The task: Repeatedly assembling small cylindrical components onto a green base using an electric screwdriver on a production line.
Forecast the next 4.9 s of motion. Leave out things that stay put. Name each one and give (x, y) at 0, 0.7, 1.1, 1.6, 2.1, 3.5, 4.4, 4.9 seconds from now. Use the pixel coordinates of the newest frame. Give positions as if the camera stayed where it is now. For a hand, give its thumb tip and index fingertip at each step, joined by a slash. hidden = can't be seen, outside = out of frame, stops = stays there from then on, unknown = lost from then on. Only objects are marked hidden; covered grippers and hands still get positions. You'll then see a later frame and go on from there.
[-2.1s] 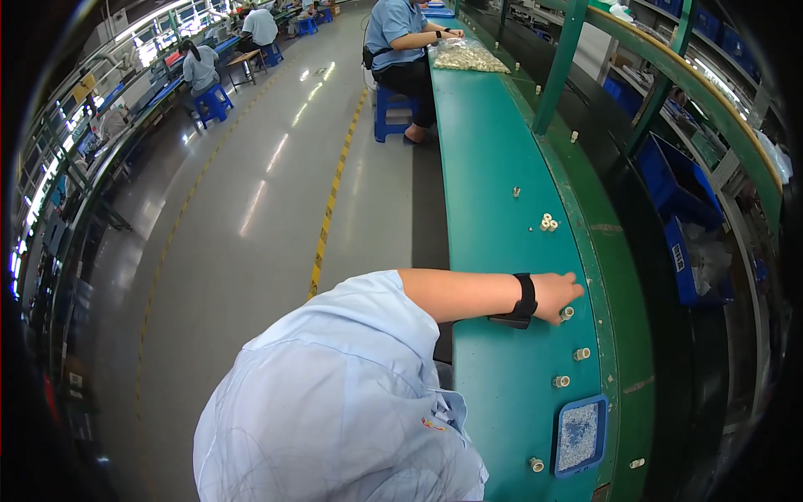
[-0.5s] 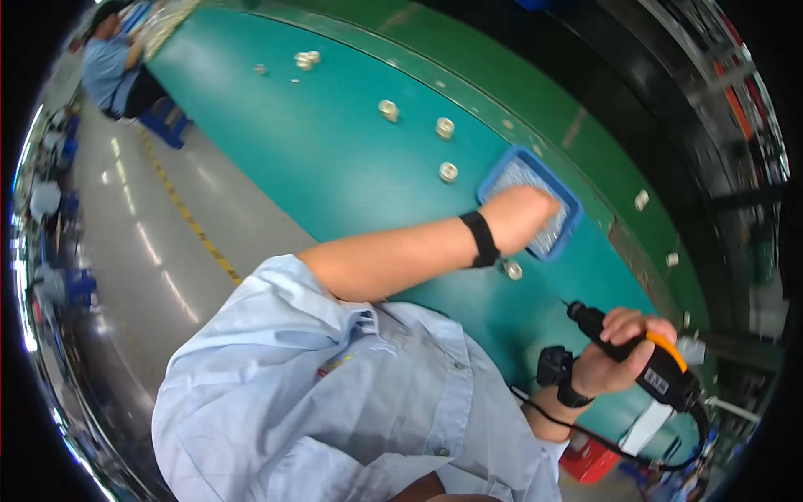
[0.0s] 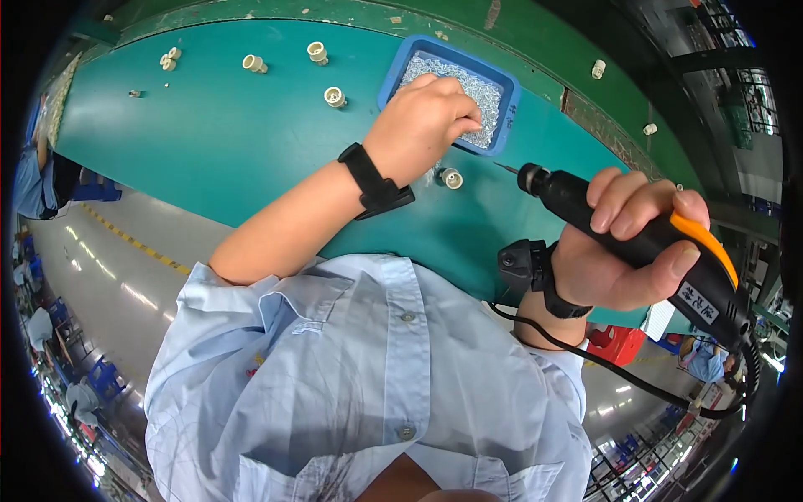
black and orange electric screwdriver: (640, 241) (613, 228) (614, 237) (610, 225) (578, 174) (592, 254) (576, 210) (552, 196)
left hand: (473, 136)/(468, 126) (466, 190)/(462, 179) (461, 204)/(460, 194) (450, 190)/(443, 179) (449, 187)/(437, 176) (460, 200)/(456, 189) (458, 200)/(458, 181) (459, 200)/(459, 184)
right hand: (693, 275)/(687, 193) (694, 307)/(676, 201) (680, 296)/(651, 191) (662, 249)/(630, 169) (603, 154)/(568, 112) (674, 327)/(646, 231) (614, 215)/(569, 145) (557, 195)/(548, 151)

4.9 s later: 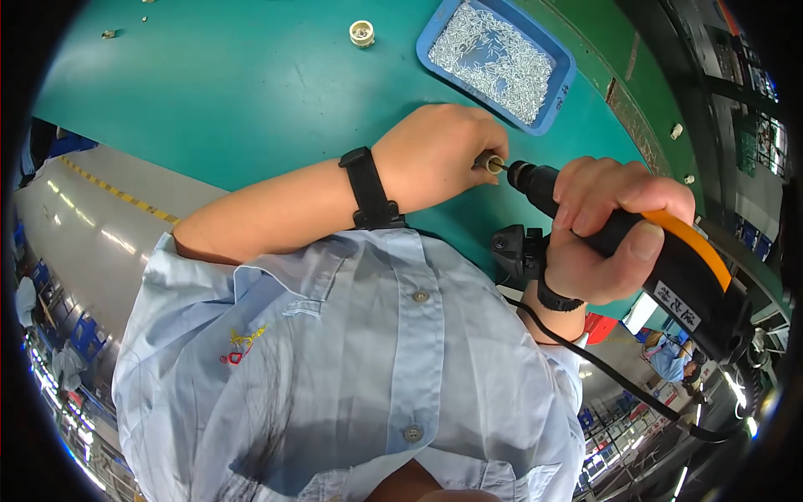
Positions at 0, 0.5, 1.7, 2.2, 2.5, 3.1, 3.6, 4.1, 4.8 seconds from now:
black and orange electric screwdriver: (640, 245) (679, 320) (665, 239) (653, 252) (647, 253) (643, 236) (689, 279) (681, 309) (665, 260)
cream cylindrical lamp socket: (493, 163) outside outside outside outside outside outside hidden hidden
cream cylindrical lamp socket: hidden hidden hidden (438, 120) (462, 134) stops
left hand: (489, 177)/(492, 160) outside unknown
right hand: (656, 258)/(638, 185) (703, 372)/(712, 322) (662, 189)/(665, 185) (651, 231)/(658, 218) (645, 234)/(653, 223) (635, 223)/(645, 211) (672, 252)/(684, 226) (704, 387)/(733, 309) (712, 317)/(710, 217)

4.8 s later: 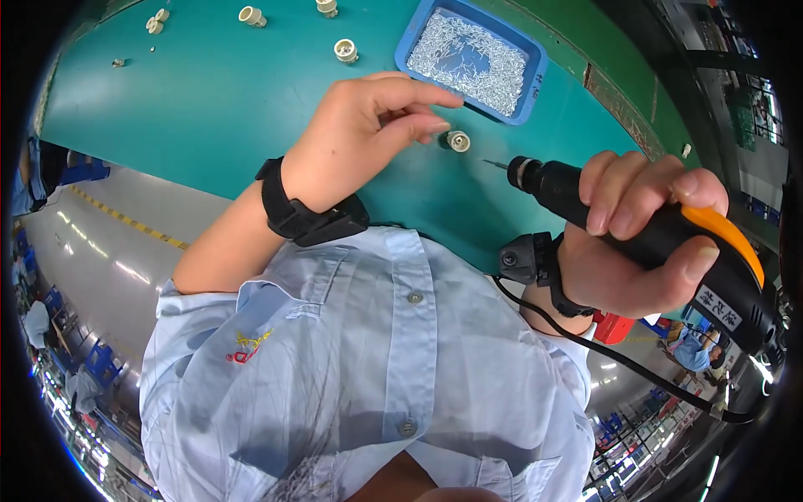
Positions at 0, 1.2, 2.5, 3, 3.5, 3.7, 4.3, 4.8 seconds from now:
black and orange electric screwdriver: (652, 232) (623, 182) (624, 244) (624, 251) (635, 280) (626, 256) (603, 214) (594, 198)
cream cylindrical lamp socket: (457, 142) (465, 145) (452, 185) (452, 185) (447, 155) stops
left hand: (439, 133)/(448, 124) (456, 154)/(443, 142) (464, 167)/(456, 157) (449, 185)/(458, 164) (436, 171)/(443, 162) (447, 164)/(453, 148) (445, 167)/(458, 153) (447, 169)/(458, 153)
right hand: (710, 284)/(690, 182) (652, 193)/(616, 115) (692, 318)/(679, 222) (679, 309)/(666, 217) (695, 342)/(695, 258) (685, 327)/(678, 232) (645, 226)/(604, 144) (580, 184)/(557, 138)

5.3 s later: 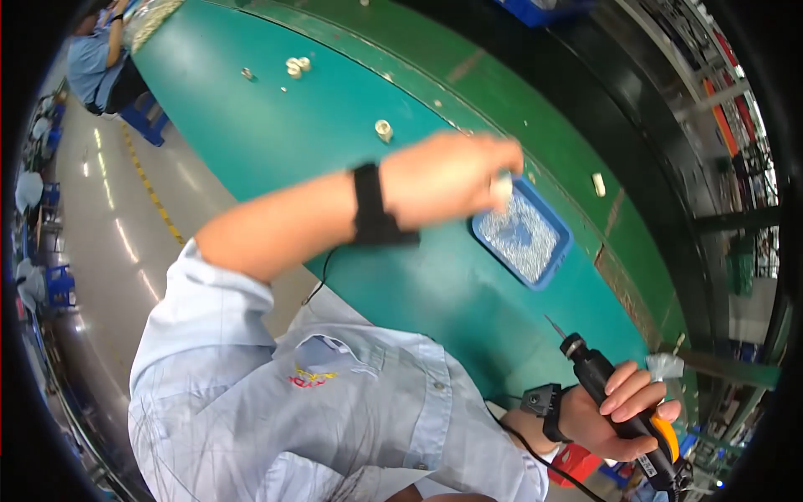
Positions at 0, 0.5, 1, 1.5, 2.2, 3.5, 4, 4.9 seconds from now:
black and orange electric screwdriver: (621, 404) (614, 370) (617, 356) (619, 354) (622, 375) (614, 368) (607, 343) (580, 300)
cream cylindrical lamp socket: (502, 190) (468, 85) stops
cream cylindrical lamp socket: hidden outside (415, 98) (480, 283) (487, 284) stops
left hand: (500, 197)/(506, 174) (448, 33)/(442, 21) outside (471, 292)/(474, 287) (513, 262)/(516, 247) (505, 309)/(506, 300) (493, 297)/(501, 278) (487, 297)/(494, 285)
right hand: (647, 451)/(659, 409) (633, 375)/(629, 354) (635, 361)/(630, 341) (607, 326)/(618, 320) (631, 373)/(630, 348) (655, 414)/(657, 359) (642, 367)/(636, 310) (581, 292)/(583, 268)

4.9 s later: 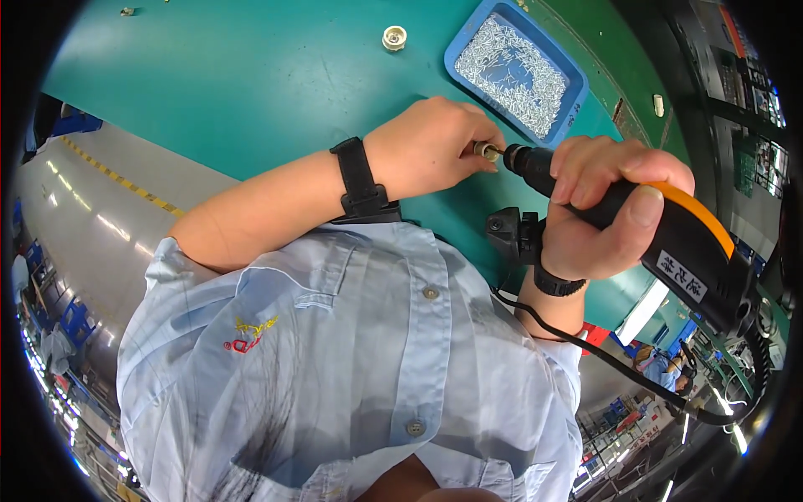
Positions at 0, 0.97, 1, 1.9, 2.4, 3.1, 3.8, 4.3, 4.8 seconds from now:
black and orange electric screwdriver: (640, 216) (678, 305) (678, 306) (660, 336) (665, 311) (647, 255) (660, 366) (635, 337) (614, 347)
cream cylindrical lamp socket: (487, 152) (486, 155) (486, 155) (486, 155) (486, 155) (489, 158) (565, 44) outside outside
left hand: (487, 169)/(494, 152) (532, 88)/(528, 83) (532, 85)/(529, 81) (504, 177)/(509, 169) (505, 159)/(507, 141) (481, 170)/(495, 148) (538, 53)/(542, 31) outside outside
right hand: (649, 209)/(642, 160) (694, 317)/(699, 267) (695, 316)/(698, 267) (685, 393)/(710, 334) (696, 338)/(711, 263) (657, 227)/(652, 175) (671, 408)/(693, 355) (640, 351)/(649, 296) (621, 374)/(632, 308)

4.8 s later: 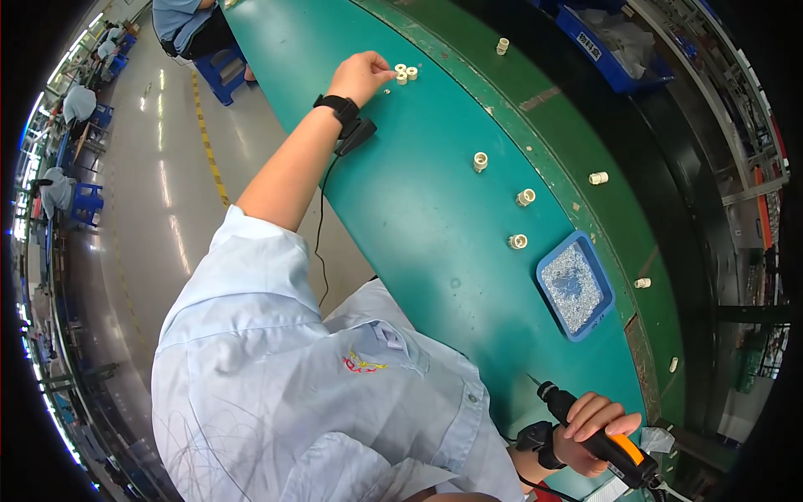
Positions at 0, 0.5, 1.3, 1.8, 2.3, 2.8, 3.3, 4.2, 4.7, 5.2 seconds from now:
black and orange electric screwdriver: (600, 435) (568, 466) (568, 466) (568, 466) (568, 466) (568, 466) (568, 466) (630, 428) (664, 393) (669, 380)
cream cylindrical socket shell: (401, 78) (466, 124) (584, 333) (572, 333) (562, 346) (555, 351) (550, 347) (542, 336) stops
small socket core with metal contacts: (358, 63) (358, 63) hidden hidden (544, 336) (544, 342) (543, 342) (535, 332) stops
left hand: (392, 74)/(381, 71) (462, 137)/(462, 120) (352, 62)/(332, 49) (437, 126)/(442, 115) (538, 345)/(553, 331) (538, 348)/(550, 337) (538, 348)/(552, 337) (556, 323)/(565, 309) (578, 291)/(576, 289) (571, 304)/(579, 296)
right hand: (600, 465)/(612, 427) (632, 429)/(625, 374) (578, 340)/(598, 325) (563, 343)/(581, 325) (553, 355)/(571, 336) (546, 362)/(564, 345) (539, 355)/(561, 339) (620, 463)/(665, 426) (685, 410)/(707, 366) (678, 404)/(691, 358)

